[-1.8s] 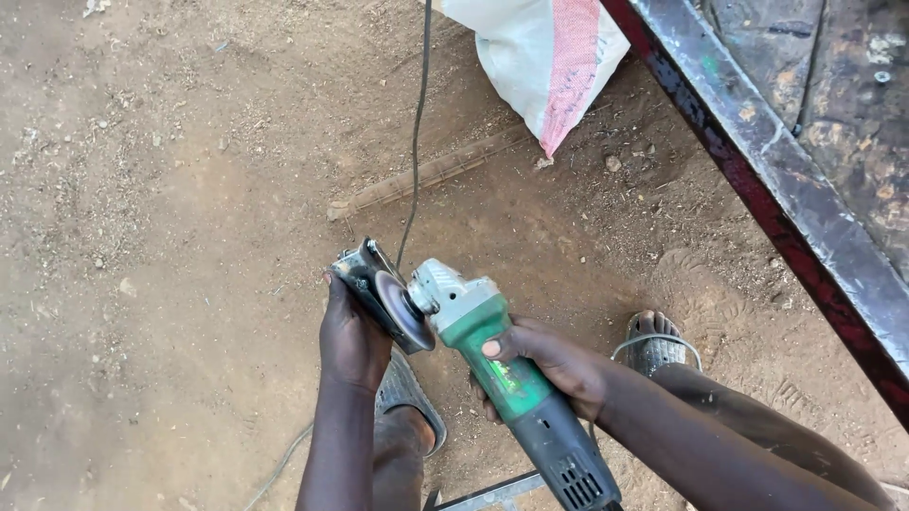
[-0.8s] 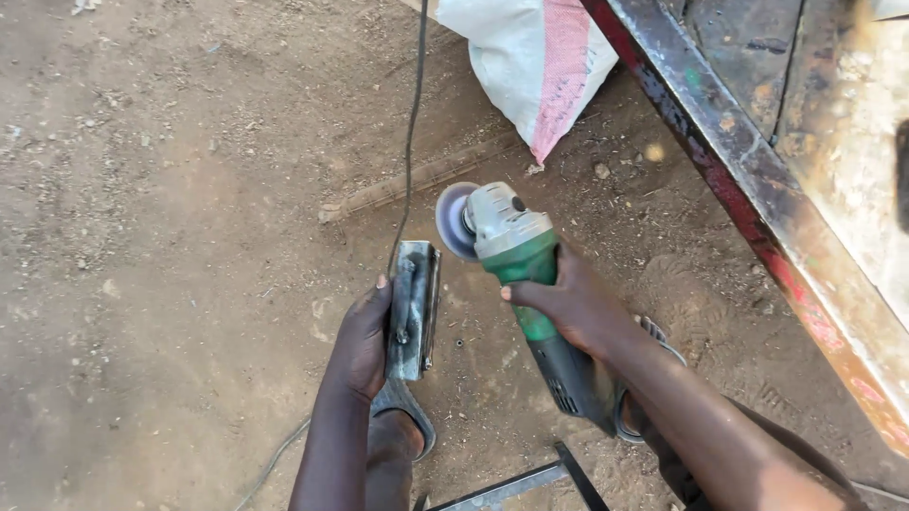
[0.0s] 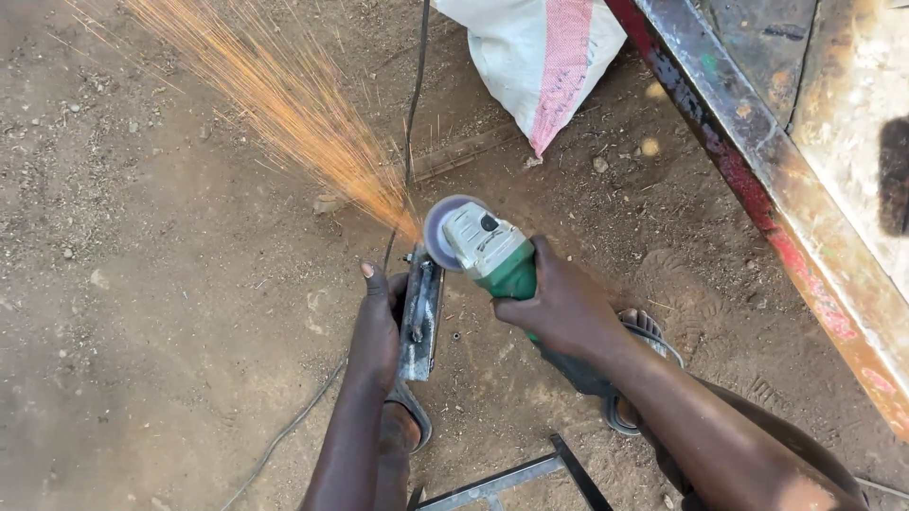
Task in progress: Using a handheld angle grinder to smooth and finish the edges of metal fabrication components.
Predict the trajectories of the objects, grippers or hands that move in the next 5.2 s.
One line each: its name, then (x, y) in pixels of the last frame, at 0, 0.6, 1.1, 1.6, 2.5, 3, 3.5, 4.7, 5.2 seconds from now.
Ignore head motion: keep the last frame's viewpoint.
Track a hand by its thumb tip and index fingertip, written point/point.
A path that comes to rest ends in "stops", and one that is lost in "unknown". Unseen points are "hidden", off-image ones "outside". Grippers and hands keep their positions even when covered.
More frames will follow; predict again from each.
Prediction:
green angle grinder: (514, 284) (517, 276) (526, 270) (518, 277) (504, 349) (517, 351) (528, 286) (520, 294) (514, 303)
welded metal bracket with bolts: (420, 315) (430, 320) (439, 319) (430, 306) (358, 264) (334, 269) (421, 307) (424, 329) (418, 326)
left hand: (356, 266)/(426, 278) (369, 267)/(444, 286) (380, 273)/(440, 291) (348, 270)/(438, 266) (262, 282)/(353, 236) (295, 263)/(317, 238) (387, 279)/(428, 276) (351, 269)/(444, 287) (369, 287)/(421, 283)
right hand: (491, 312)/(514, 263) (495, 314)/(519, 266) (502, 301)/(526, 256) (494, 307)/(513, 262) (496, 394)/(481, 342) (516, 394)/(491, 340) (517, 317)/(520, 267) (505, 323)/(507, 267) (506, 335)/(499, 279)

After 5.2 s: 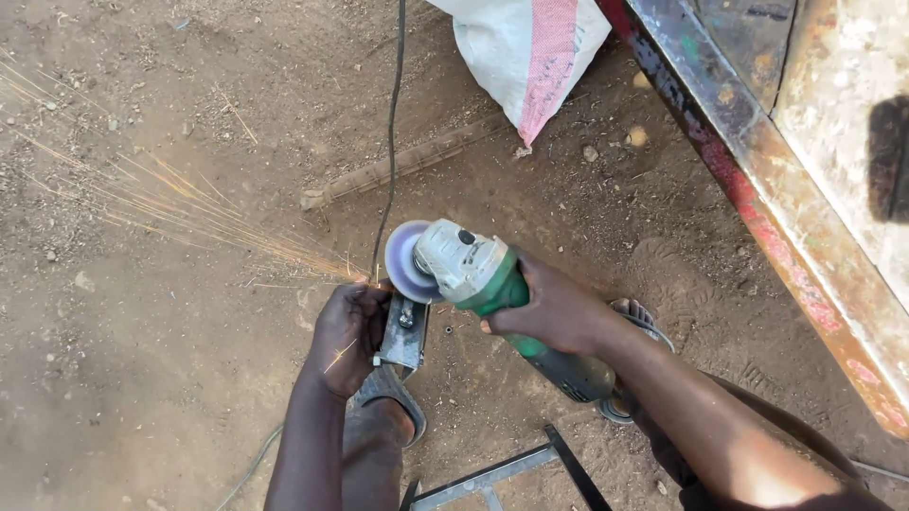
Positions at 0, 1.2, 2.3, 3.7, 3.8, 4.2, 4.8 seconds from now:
green angle grinder: (500, 295) (508, 300) (510, 300) (516, 288) (523, 275) (524, 264) (514, 272)
welded metal bracket with bolts: (405, 321) (418, 329) (413, 336) (408, 330) (419, 333) (414, 322) (415, 331)
left hand: (352, 282)/(407, 277) (412, 331)/(422, 278) (410, 330)/(417, 289) (395, 345)/(417, 286) (405, 364)/(435, 298) (404, 341)/(427, 289) (410, 336)/(434, 291)
right hand: (491, 328)/(484, 271) (505, 333)/(488, 275) (517, 333)/(490, 275) (502, 324)/(482, 248) (507, 309)/(506, 244) (505, 293)/(511, 219) (499, 310)/(503, 252)

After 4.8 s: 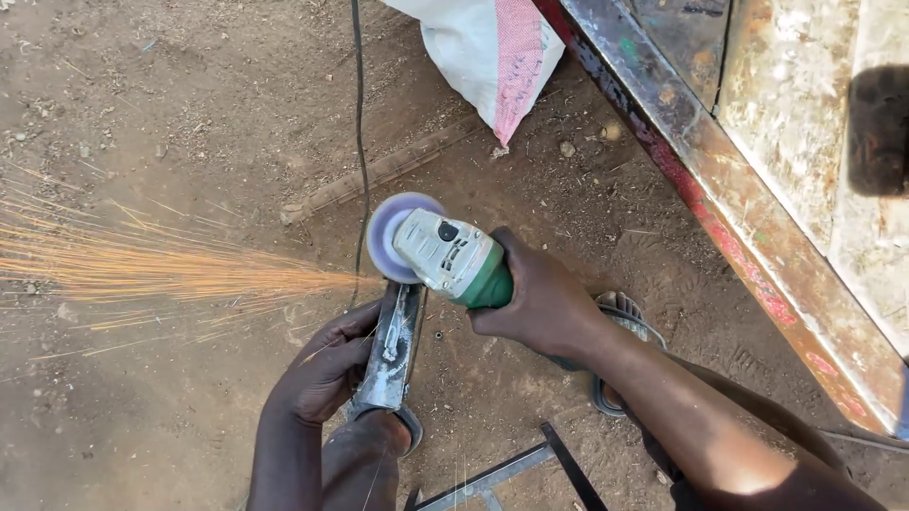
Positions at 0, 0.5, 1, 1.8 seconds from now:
green angle grinder: (483, 281) (486, 274) (494, 268) (505, 265)
welded metal bracket with bolts: (392, 345) (390, 337) (397, 332) (364, 305)
left hand: (386, 351)/(410, 302) (384, 342)/(398, 297) (388, 340)/(400, 300) (346, 315)/(351, 287)
right hand: (469, 321)/(472, 261) (471, 316)/(476, 258) (478, 299)/(488, 248) (481, 282)/(501, 236)

